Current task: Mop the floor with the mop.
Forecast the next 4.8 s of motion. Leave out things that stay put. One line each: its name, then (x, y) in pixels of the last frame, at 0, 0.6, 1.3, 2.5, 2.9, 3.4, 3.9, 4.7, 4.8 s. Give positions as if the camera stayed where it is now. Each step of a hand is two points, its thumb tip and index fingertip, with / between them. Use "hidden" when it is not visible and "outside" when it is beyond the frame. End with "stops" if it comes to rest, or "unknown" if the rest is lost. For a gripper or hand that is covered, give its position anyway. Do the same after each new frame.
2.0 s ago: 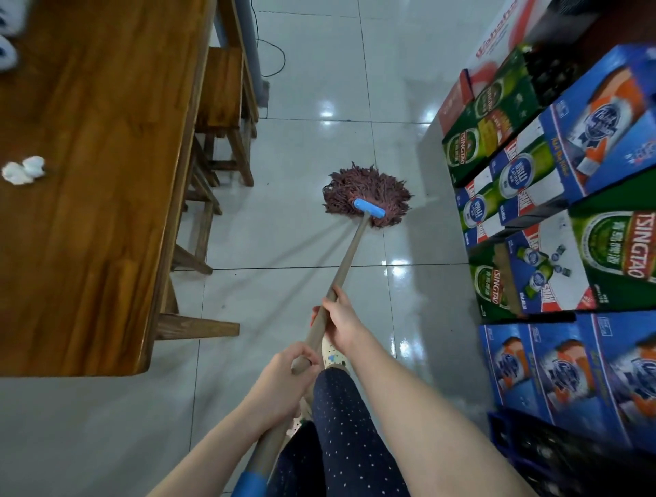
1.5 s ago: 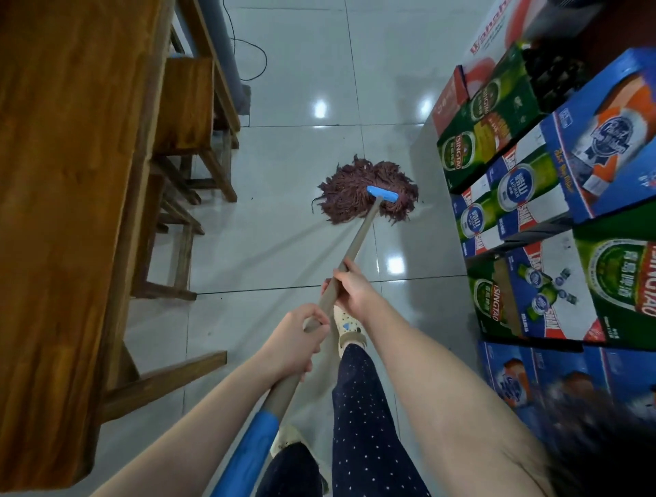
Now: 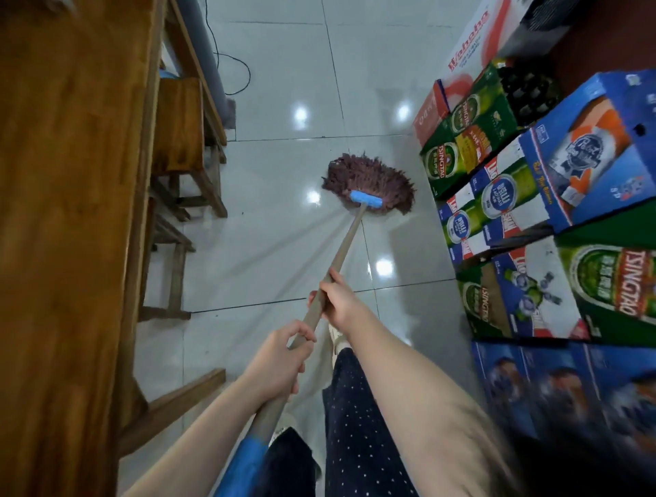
string mop with blue grip: (334, 268) (330, 305) (389, 176) (295, 410) (305, 360) (311, 221) (319, 230) outside outside
left hand: (309, 340)/(314, 341) (306, 375)/(313, 378) (387, 201)/(392, 203) outside (308, 448)/(316, 448) (306, 264)/(309, 264) (316, 285)/(322, 281) outside outside
right hand: (320, 292)/(321, 269) (319, 322)/(319, 297) (383, 194)/(379, 187) (283, 413)/(277, 394) (300, 360)/(296, 350) (308, 237)/(303, 225) (317, 247)/(311, 238) outside/(294, 456) outside/(296, 476)

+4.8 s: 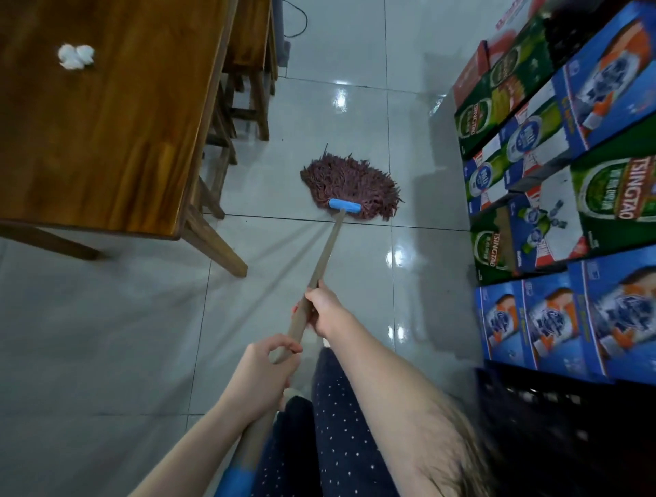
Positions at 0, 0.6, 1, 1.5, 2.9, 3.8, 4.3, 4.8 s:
string mop with blue grip: (314, 282) (343, 228) (372, 164) (401, 186) (488, 368) (502, 183) (480, 257) (466, 326)
left hand: (295, 354)/(303, 351) (331, 282)/(337, 273) (368, 201)/(373, 195) (409, 239)/(416, 225) (497, 479)/(513, 465) (506, 231)/(518, 219) (497, 333)/(507, 320) (482, 435)/(495, 415)
right hand: (306, 298)/(313, 280) (333, 249)/(329, 235) (364, 187)/(359, 175) (392, 204)/(393, 193) (461, 371)/(454, 350) (481, 208)/(468, 196) (458, 277)/(455, 256) (443, 340)/(441, 316)

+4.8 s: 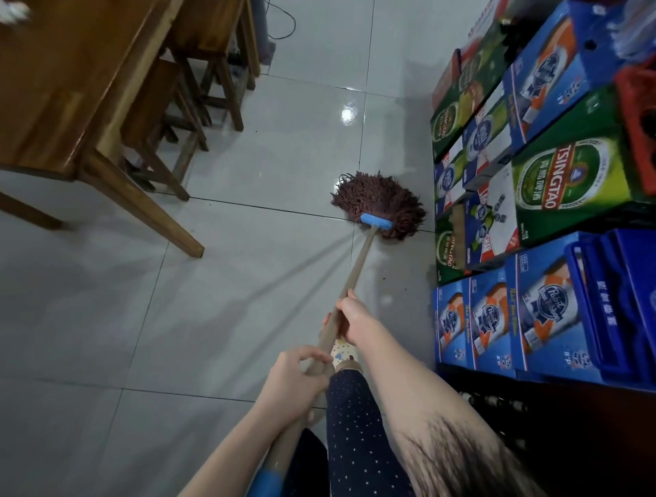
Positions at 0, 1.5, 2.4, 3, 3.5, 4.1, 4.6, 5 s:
string mop with blue grip: (348, 288) (409, 113) (356, 280) (380, 252) (364, 300) outside (326, 426) (344, 386)
left hand: (318, 380)/(334, 362) (408, 136)/(414, 129) (334, 366)/(345, 349) (376, 311)/(383, 298) (348, 391)/(361, 371) outside outside outside/(341, 476)
right hand: (339, 308)/(347, 288) (404, 139)/(403, 130) (343, 301)/(352, 279) (371, 267)/(379, 250) (353, 315)/(361, 293) outside/(299, 455) (319, 430)/(331, 395) (341, 386)/(350, 359)

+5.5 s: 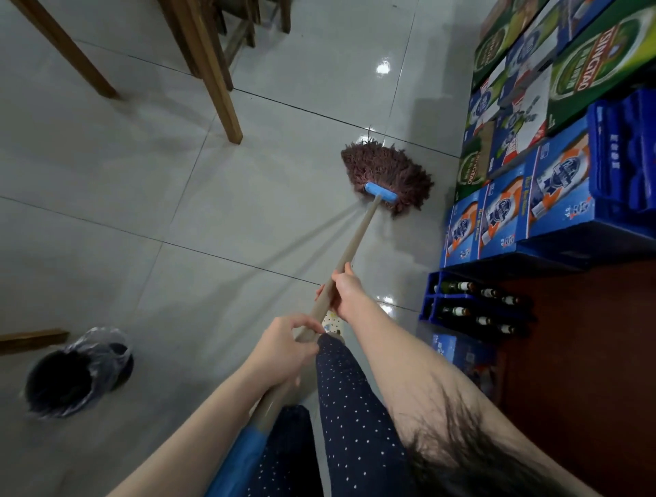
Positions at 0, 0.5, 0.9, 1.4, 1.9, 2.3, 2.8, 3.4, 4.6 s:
string mop with blue grip: (341, 266) (302, 351) (308, 281) (341, 160) (328, 116) (237, 82) (232, 106) (203, 101) (117, 247)
left hand: (313, 344)/(324, 334) (255, 468)/(275, 449) (258, 354)/(274, 345) (295, 187)/(310, 181) (269, 122)/(282, 121) (142, 66)/(154, 64) (125, 71)/(138, 73) (84, 71)/(100, 66) (21, 170)/(26, 181)
right hand: (334, 278)/(346, 263) (298, 353)/(314, 330) (303, 290)/(321, 275) (335, 180)/(348, 177) (319, 136)/(335, 142) (236, 114)/(252, 109) (223, 132)/(245, 135) (196, 122)/(229, 128) (138, 250)/(153, 283)

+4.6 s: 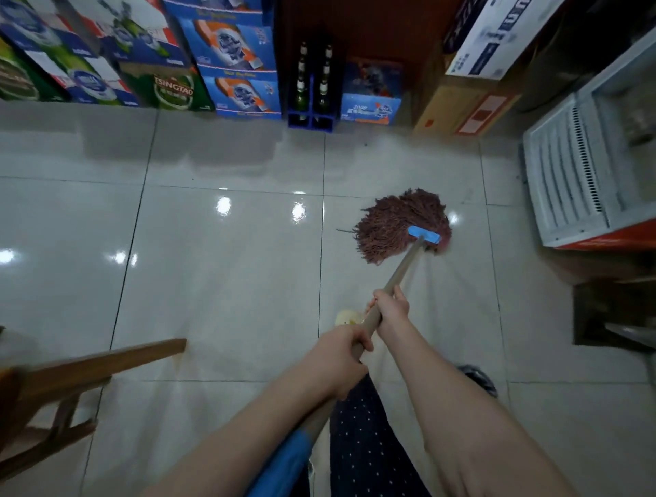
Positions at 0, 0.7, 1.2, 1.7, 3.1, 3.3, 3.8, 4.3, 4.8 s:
string mop with blue grip: (388, 289) (467, 160) (416, 221) (363, 340) (525, 255) (509, 255) (402, 288) (323, 327) (359, 314)
left hand: (361, 362)/(372, 348) (455, 185)/(461, 177) (387, 264)/(397, 261) (296, 413)/(311, 417) (496, 270)/(504, 271) (473, 269)/(484, 272) (336, 322)/(352, 324) (228, 395)/(273, 356) (285, 362)/(303, 361)
right hand: (373, 300)/(394, 286) (445, 179)/(462, 178) (397, 237)/(416, 231) (346, 343)/(374, 331) (491, 264)/(507, 270) (476, 264)/(494, 269) (378, 293)/(401, 290) (314, 313)/(331, 317) (339, 311)/(359, 310)

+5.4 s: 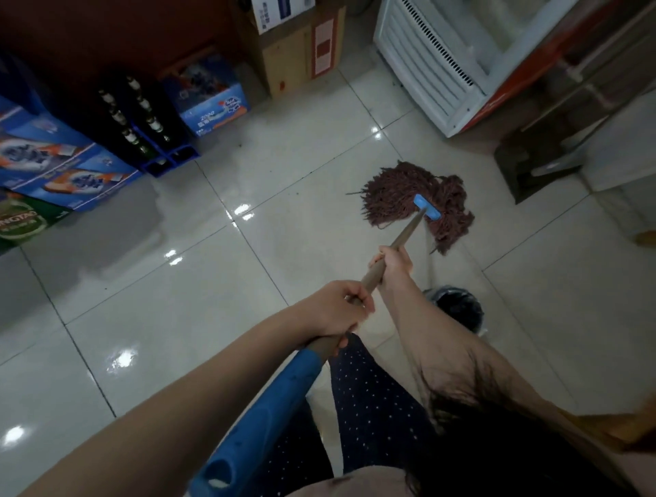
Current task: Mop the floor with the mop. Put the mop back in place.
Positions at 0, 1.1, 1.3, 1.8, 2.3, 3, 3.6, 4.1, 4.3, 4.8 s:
string mop with blue grip: (395, 246) (463, 62) (485, 35) outside outside outside outside outside outside hidden
left hand: (362, 308)/(373, 312) outside outside outside outside outside outside unknown
right hand: (378, 254)/(389, 248) (460, 101)/(451, 102) (466, 93)/(470, 84) (530, 49)/(534, 36) (616, 24)/(614, 23) outside outside outside outside outside

